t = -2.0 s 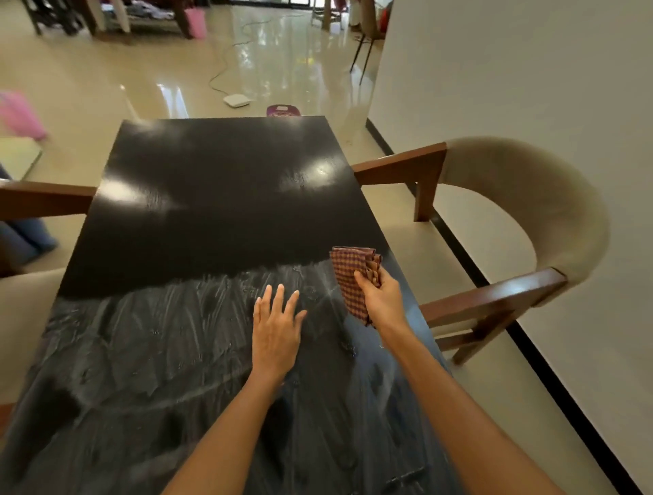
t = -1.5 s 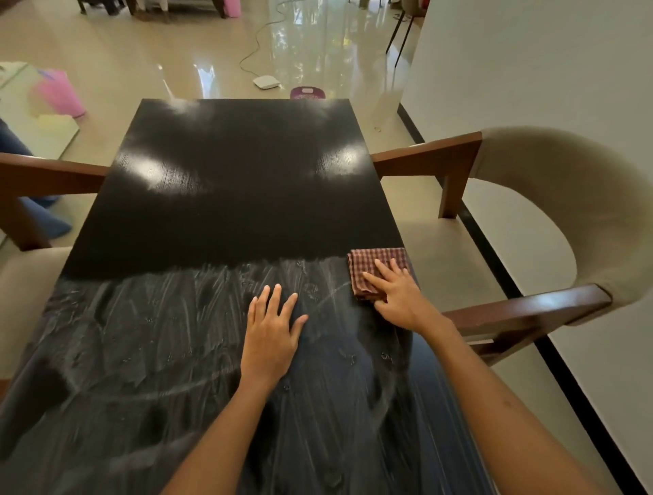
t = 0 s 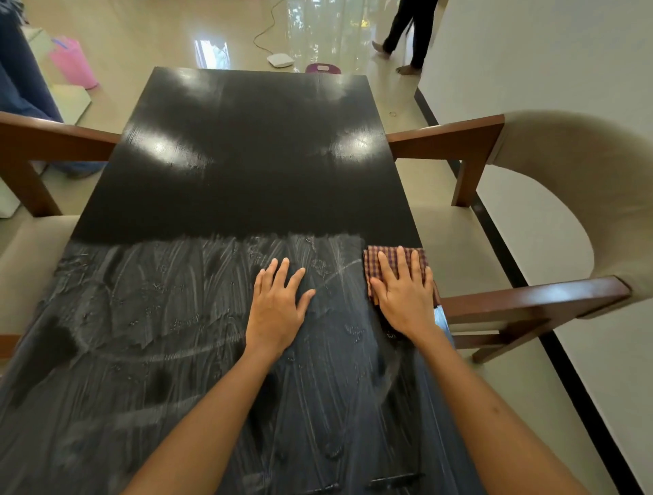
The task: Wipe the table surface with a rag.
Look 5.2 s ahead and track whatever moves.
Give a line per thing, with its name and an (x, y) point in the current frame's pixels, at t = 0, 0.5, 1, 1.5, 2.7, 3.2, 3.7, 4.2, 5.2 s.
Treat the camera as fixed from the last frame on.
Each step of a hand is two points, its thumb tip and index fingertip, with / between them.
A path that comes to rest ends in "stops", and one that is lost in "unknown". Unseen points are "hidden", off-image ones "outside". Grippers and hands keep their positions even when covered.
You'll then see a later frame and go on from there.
red checkered rag: (397, 275) (373, 254) (366, 286) (349, 236) (307, 255) (292, 279) (277, 252) (251, 282) (207, 310)
left hand: (309, 289)/(298, 269) (309, 289)/(297, 270) (309, 288)/(297, 270) (307, 289)/(297, 270) (237, 291)/(234, 276) (235, 292)/(234, 276) (227, 289)/(229, 275) (172, 309)/(173, 294) (147, 326)/(148, 326)
right hand: (377, 276)/(384, 251) (349, 259)/(355, 234) (341, 294)/(347, 266) (326, 241)/(332, 217) (278, 262)/(290, 237) (262, 286)/(280, 261) (251, 258)/(264, 231) (221, 288)/(239, 260) (173, 321)/(195, 286)

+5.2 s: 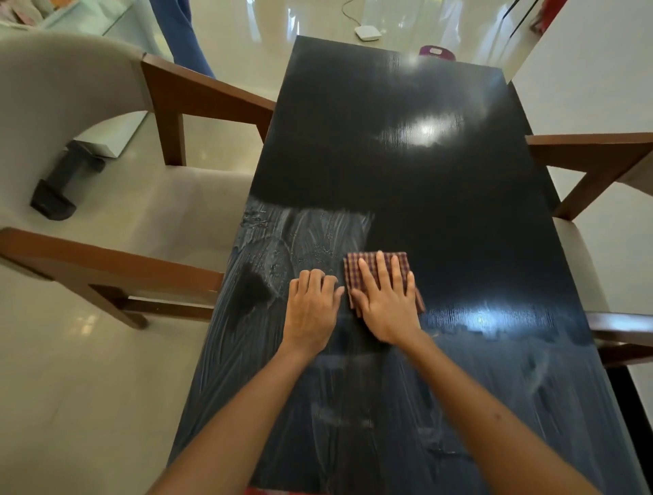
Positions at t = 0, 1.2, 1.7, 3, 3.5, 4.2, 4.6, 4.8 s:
red checkered rag: (381, 282) (333, 234) (311, 240) (257, 282) (268, 199) (240, 296) (226, 429) (241, 437)
left hand: (337, 286)/(330, 286) (318, 297)/(305, 307) (317, 303)/(305, 314) (318, 350)/(300, 342) (319, 348)/(296, 344) (228, 372)/(228, 371) (167, 436)/(177, 414) (185, 445)/(192, 420)
right hand: (356, 287)/(364, 258) (314, 243)/(316, 217) (293, 255)/(290, 229) (251, 303)/(234, 278) (251, 208)/(246, 187) (225, 319)/(211, 292) outside/(178, 460) (227, 493)/(196, 469)

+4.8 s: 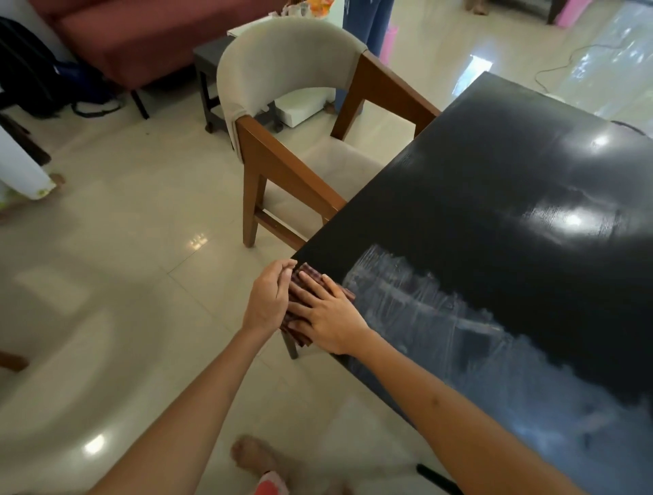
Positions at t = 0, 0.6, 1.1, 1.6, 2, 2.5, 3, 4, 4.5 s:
red checkered rag: (314, 296) (381, 251) (350, 333) (436, 273) (396, 363) (296, 292) (413, 393) (595, 420) (476, 377)
left hand: (288, 268)/(295, 263) (327, 270)/(331, 261) (326, 264)/(327, 255) (328, 265)/(327, 253) (324, 263)/(325, 252) (262, 254)/(267, 245) (393, 325)/(399, 313) (445, 329)/(448, 318) (452, 337)/(463, 327)
right hand: (291, 320)/(279, 297) (365, 258)/(364, 234) (342, 350)/(326, 324) (419, 277)/(420, 254) (382, 380)/(371, 347) (277, 314)/(270, 283) (396, 409)/(388, 371) (571, 393)/(605, 389) (449, 372)/(462, 346)

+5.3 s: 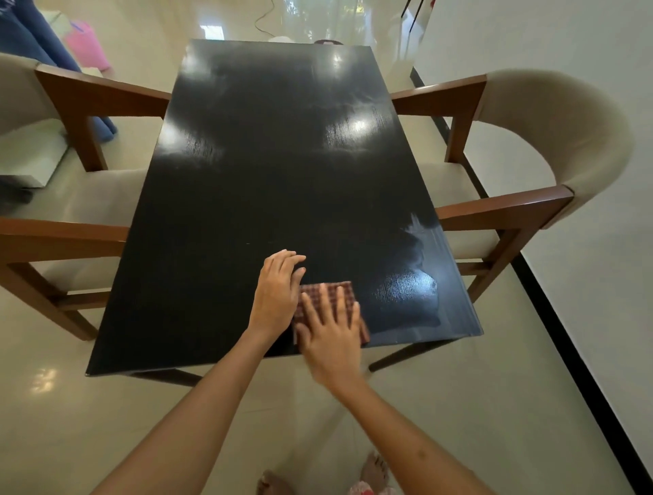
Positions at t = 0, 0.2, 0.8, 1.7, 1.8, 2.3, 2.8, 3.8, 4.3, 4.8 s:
red checkered rag: (329, 311) (335, 326) (420, 260) (455, 302) (457, 307) (447, 320) (356, 330) (529, 289) (601, 236) (618, 146)
left hand: (299, 269)/(301, 257) (317, 267)/(318, 254) (385, 265)/(384, 255) (408, 273)/(406, 263) (400, 278)/(398, 269) (343, 282)/(344, 271) (347, 279)/(350, 269) (491, 242)/(493, 241) (563, 193)/(560, 196) (586, 123)/(590, 134)
right hand: (300, 323)/(306, 298) (310, 340)/(313, 309) (405, 259)/(407, 237) (432, 300)/(449, 277) (434, 303)/(454, 283) (418, 310)/(453, 317) (333, 338)/(361, 328) (537, 281)/(531, 277) (618, 227)/(600, 225) (636, 137)/(618, 140)

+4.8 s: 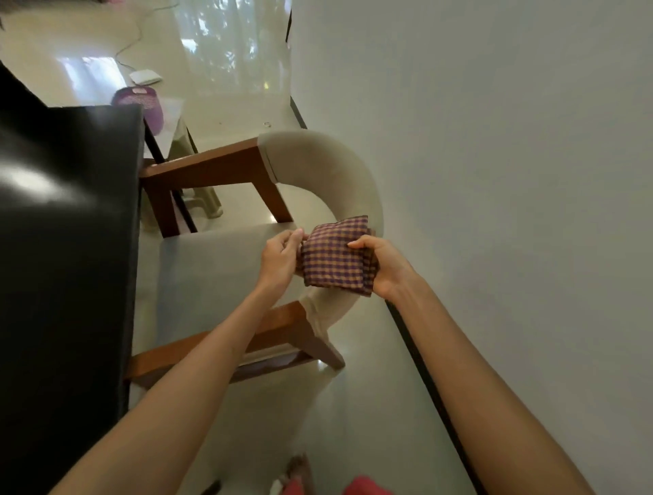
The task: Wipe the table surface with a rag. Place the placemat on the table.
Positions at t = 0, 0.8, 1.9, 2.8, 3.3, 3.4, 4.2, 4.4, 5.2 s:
red checkered rag: (338, 255) (272, 167) (217, 145) (181, 76) (133, 77) (127, 82) (136, 106) stops
left hand: (296, 229)/(309, 239) (246, 166)/(237, 158) (202, 144)/(186, 140) (171, 72)/(155, 68) (129, 77)/(114, 75) (126, 86)/(112, 83) (148, 99)/(158, 110) (150, 98)/(156, 105) (156, 92)/(154, 101)
right hand: (345, 249)/(342, 245) (275, 149)/(269, 153) (215, 121)/(211, 129) (186, 62)/(178, 65) (135, 60)/(128, 63) (131, 64)/(123, 64) (121, 91)/(122, 98) (121, 93)/(126, 98) (109, 107)/(97, 119)

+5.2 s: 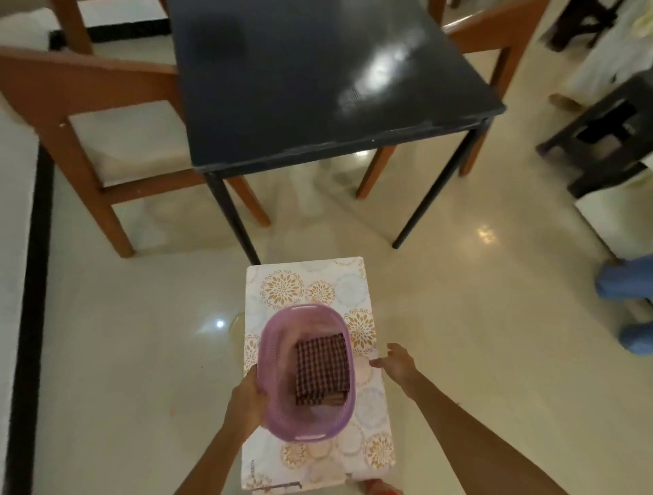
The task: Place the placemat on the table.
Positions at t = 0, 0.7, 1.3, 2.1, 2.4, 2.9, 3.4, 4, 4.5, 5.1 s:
purple plastic basket: (306, 371) (303, 369) (290, 372) hidden hidden hidden hidden hidden hidden hidden
stack of floral placemats: (314, 376) (319, 367) (359, 320) (301, 331) (299, 362) (298, 365) (299, 367) (300, 366) (307, 371) (307, 371)
left hand: (263, 391)/(271, 370) (267, 392)/(268, 379) (264, 402)/(252, 399) (209, 375)/(230, 399) (239, 415)/(233, 403) (243, 416)/(220, 403) (246, 415)/(214, 402) (235, 419)/(213, 403) (233, 430)/(216, 398) (247, 424)/(221, 413)
right hand: (370, 363)/(389, 347) (358, 359)/(360, 349) (396, 291)/(392, 288) (354, 311)/(353, 293) (355, 334)/(351, 318) (350, 339)/(354, 313) (352, 337)/(361, 315) (367, 342)/(368, 337) (369, 347)/(377, 335) (374, 361)/(375, 344)

